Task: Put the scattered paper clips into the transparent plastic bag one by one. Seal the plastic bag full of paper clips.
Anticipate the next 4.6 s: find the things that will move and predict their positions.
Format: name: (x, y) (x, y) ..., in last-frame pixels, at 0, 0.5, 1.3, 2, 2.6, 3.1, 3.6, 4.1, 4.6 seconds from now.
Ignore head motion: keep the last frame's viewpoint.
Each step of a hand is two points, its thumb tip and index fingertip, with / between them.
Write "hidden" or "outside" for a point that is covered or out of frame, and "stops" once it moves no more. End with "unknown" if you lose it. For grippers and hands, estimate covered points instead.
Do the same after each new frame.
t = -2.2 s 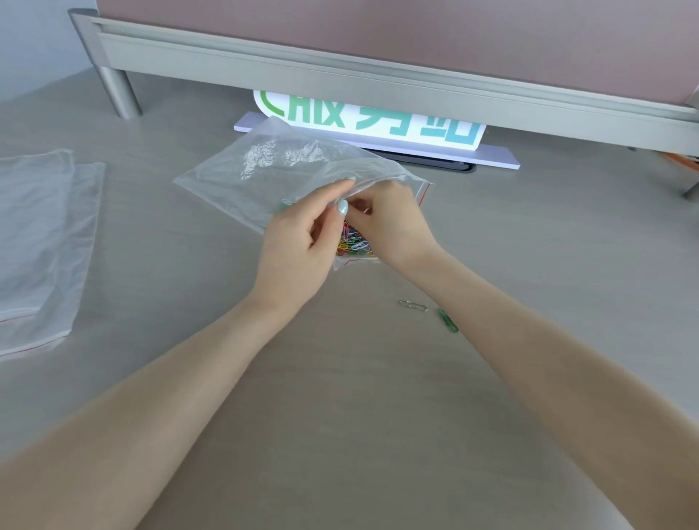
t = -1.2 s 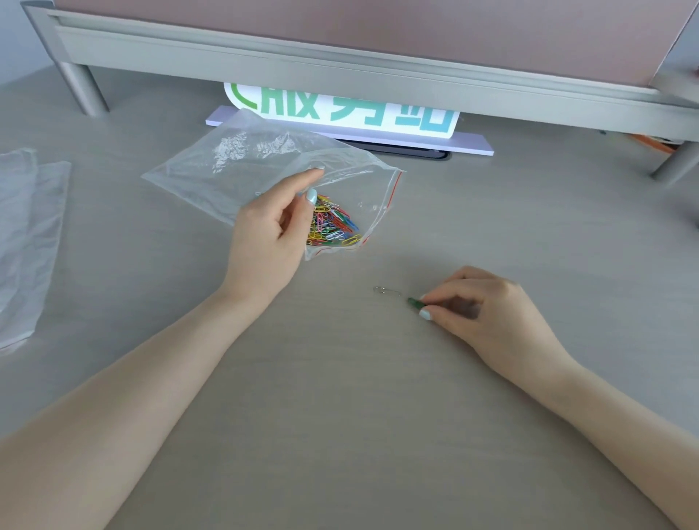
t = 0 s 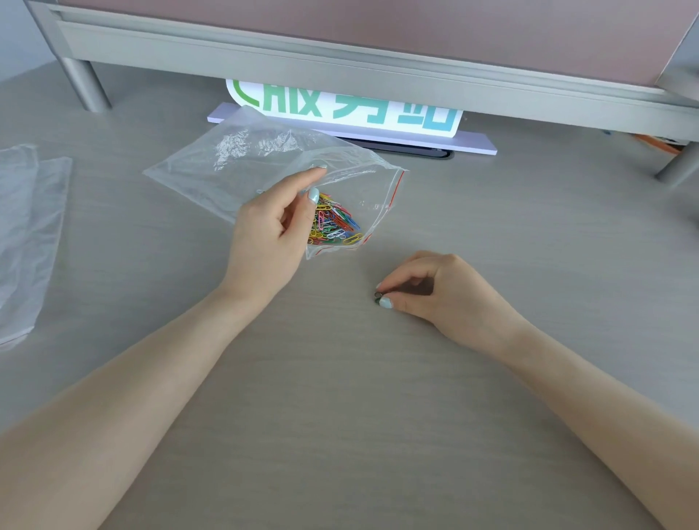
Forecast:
clear zip bag of colorful paper clips: (281, 173) (279, 173) (274, 172) (272, 168) (312, 163) (325, 134) (341, 214) (324, 233) (318, 236)
left hand: (308, 194)/(322, 167) (305, 196)/(323, 169) (312, 198)/(328, 173) (341, 218)/(355, 178) (277, 176)/(258, 200) (248, 91)/(241, 110) (285, 238)/(305, 178) (437, 257)/(421, 258) (425, 258)/(418, 277)
right hand: (379, 299)/(375, 294) (383, 280)/(372, 286) (394, 277)/(384, 277) (368, 194)/(346, 199) (406, 180)/(395, 171) (451, 103)/(435, 107) (469, 220)/(460, 224) (452, 257)/(449, 252) (449, 270)/(442, 277)

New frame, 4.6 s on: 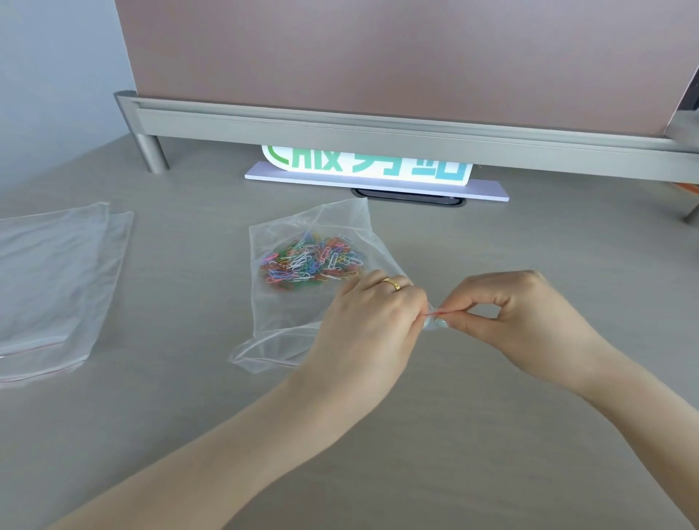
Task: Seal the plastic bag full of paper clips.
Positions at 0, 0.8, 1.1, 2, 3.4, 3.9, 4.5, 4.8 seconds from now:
clear zip bag of colorful paper clips: (319, 284) (320, 284) (320, 284) (321, 286) (328, 276) (337, 266) stops
left hand: (414, 306)/(409, 324) (412, 303)/(407, 321) (416, 307)/(406, 319) (401, 314)/(402, 327) (393, 313)/(391, 326) (391, 297)/(384, 315) (393, 299)/(385, 317) (388, 318)/(394, 322)
right hand: (439, 317)/(431, 324) (439, 314)/(428, 318) (442, 306)/(433, 315) (434, 316)/(420, 324) (425, 319)/(414, 317) (441, 306)/(432, 312) (434, 304)/(429, 315) (427, 318)/(412, 315)

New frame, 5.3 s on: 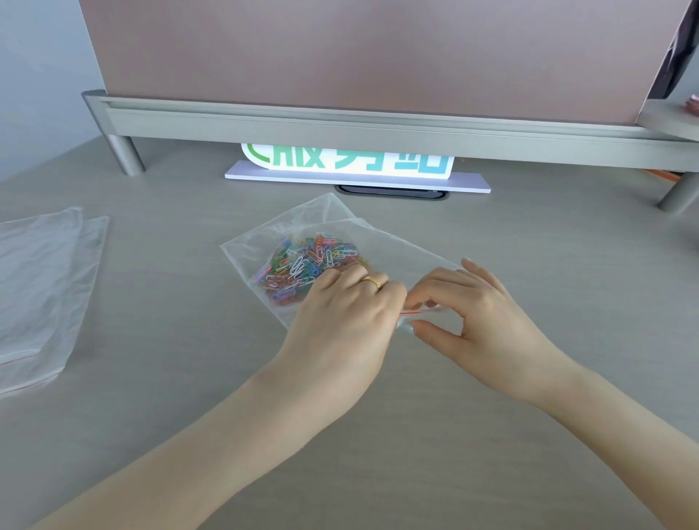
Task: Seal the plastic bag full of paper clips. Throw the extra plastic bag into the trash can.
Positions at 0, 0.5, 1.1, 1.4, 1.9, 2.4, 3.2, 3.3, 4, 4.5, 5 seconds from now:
clear zip bag of colorful paper clips: (332, 262) (344, 263) (349, 258) (349, 259) (348, 260) (347, 253) (361, 155) (352, 126) (357, 234) (100, 304) (100, 304)
left hand: (367, 323)/(378, 322) (360, 330)/(374, 326) (355, 321)/(371, 318) (378, 312)/(386, 316) (371, 325)/(382, 325) (376, 300)/(381, 310) (328, 144)/(353, 153) (321, 102)/(348, 117) (316, 221)/(336, 230) (70, 247)/(54, 231) outside
right hand: (408, 318)/(399, 315) (420, 312)/(417, 317) (425, 298)/(419, 305) (416, 307)/(405, 309) (411, 316)/(398, 311) (422, 304)/(406, 295) (403, 221)/(398, 176) (393, 180)/(385, 161) (423, 218)/(417, 210) (172, 229)/(160, 161) (16, 285)/(58, 257)

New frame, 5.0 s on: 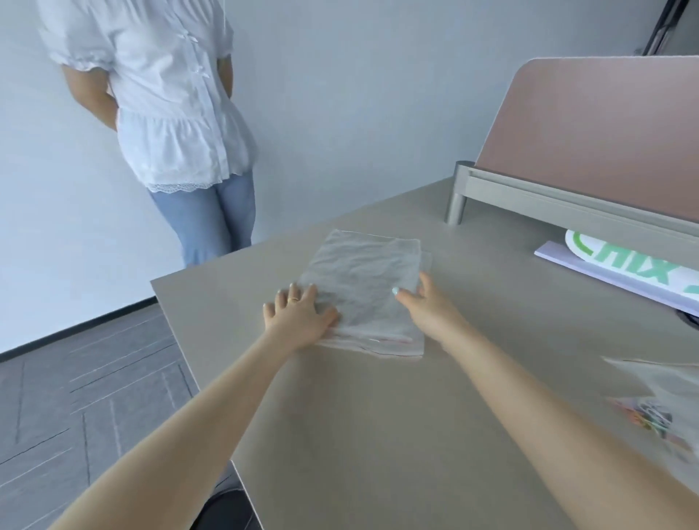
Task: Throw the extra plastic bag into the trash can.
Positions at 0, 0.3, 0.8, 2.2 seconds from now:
stack of empty clear zip bags: (364, 293) (372, 297) (356, 294) (225, 517)
left hand: (332, 307)/(316, 289) (333, 320)/(322, 304) (251, 308)/(270, 321) (120, 495)/(124, 491)
right hand: (393, 286)/(410, 275) (396, 291)/(411, 280) (358, 257)/(329, 218) (237, 491)/(239, 483)

